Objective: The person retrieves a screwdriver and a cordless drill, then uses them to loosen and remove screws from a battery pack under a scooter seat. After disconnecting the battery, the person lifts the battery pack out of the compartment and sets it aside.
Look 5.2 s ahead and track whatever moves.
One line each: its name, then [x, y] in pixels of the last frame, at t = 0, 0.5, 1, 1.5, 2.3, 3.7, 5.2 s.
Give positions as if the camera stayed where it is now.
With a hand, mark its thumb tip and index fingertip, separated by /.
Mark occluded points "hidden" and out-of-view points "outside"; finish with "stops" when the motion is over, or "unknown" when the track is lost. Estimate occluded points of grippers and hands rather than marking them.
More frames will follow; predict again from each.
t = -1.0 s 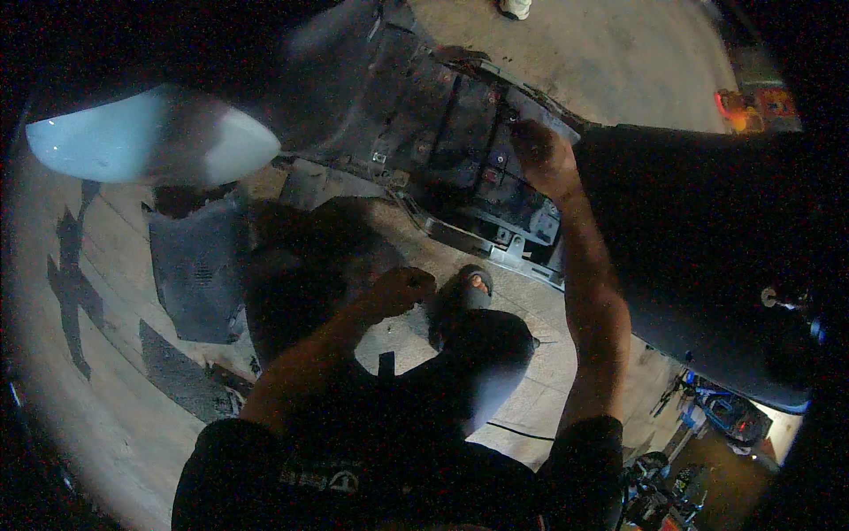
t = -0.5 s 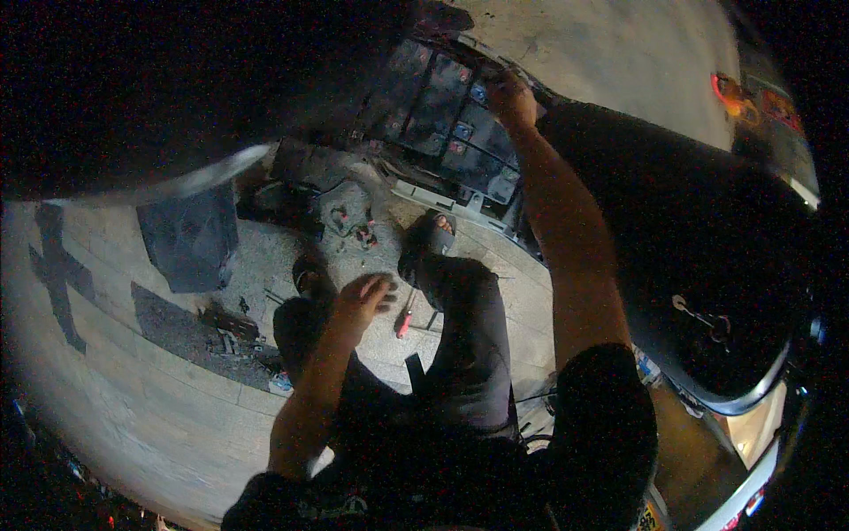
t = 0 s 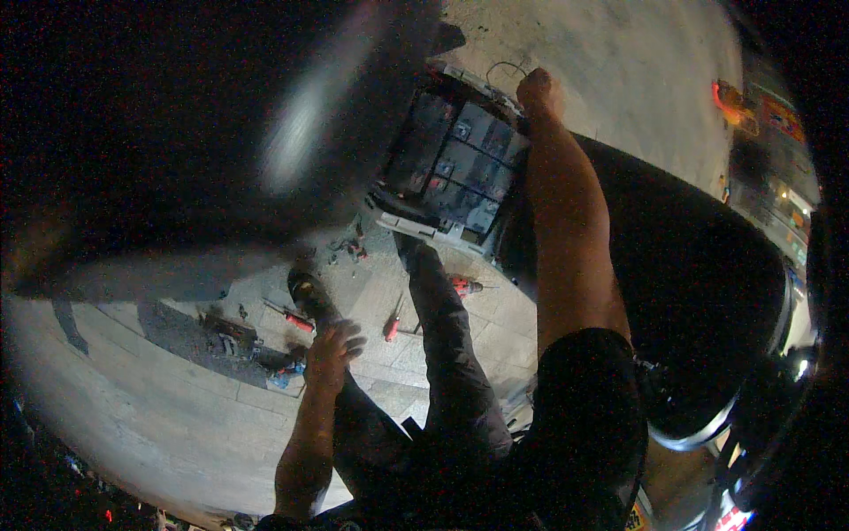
black battery block: [418, 146] [418, 146] [418, 146] [418, 146] [384, 148] [382, 281] [416, 407]
thin black cable: [501, 64] [461, 64] [468, 68] [467, 68] [464, 68] hidden hidden
left hand: [343, 331]/[349, 321] [386, 209]/[384, 208] [376, 205]/[378, 204] [372, 214]/[382, 209] [388, 188]/[378, 174] [402, 328]/[354, 309] [418, 342]/[434, 353]
right hand: [524, 86]/[525, 89] [470, 53]/[480, 42] [487, 41]/[483, 40] [459, 98]/[462, 100] [396, 123]/[403, 111] [430, 294]/[411, 288] [420, 442]/[448, 420]

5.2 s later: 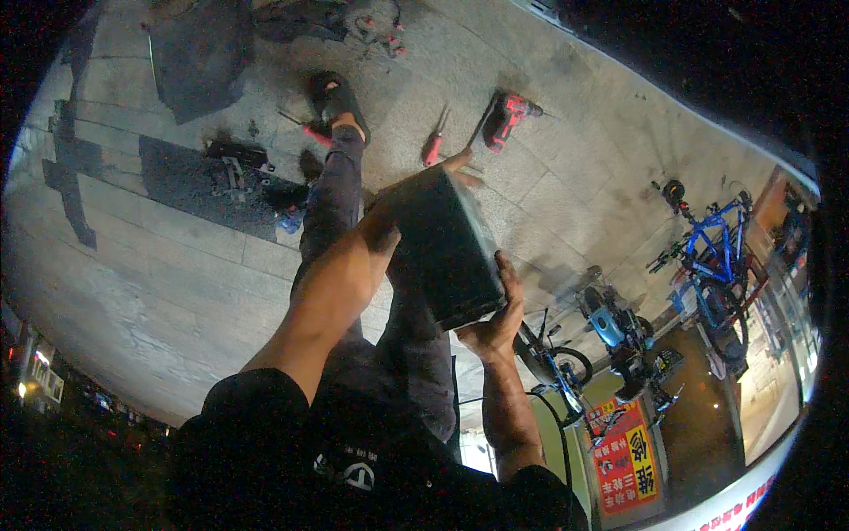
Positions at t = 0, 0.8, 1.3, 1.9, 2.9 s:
black battery block: [444, 247] [489, 222] [488, 225] [488, 225] hidden
left hand: [454, 157]/[477, 183] [292, 130]/[282, 131] [505, 232]/[496, 200] [556, 280]/[526, 272] [744, 227]/[737, 206]
right hand: [447, 309]/[499, 268] [485, 224]/[504, 234] [476, 259]/[486, 255] [478, 293]/[478, 285] [626, 332]/[616, 332]

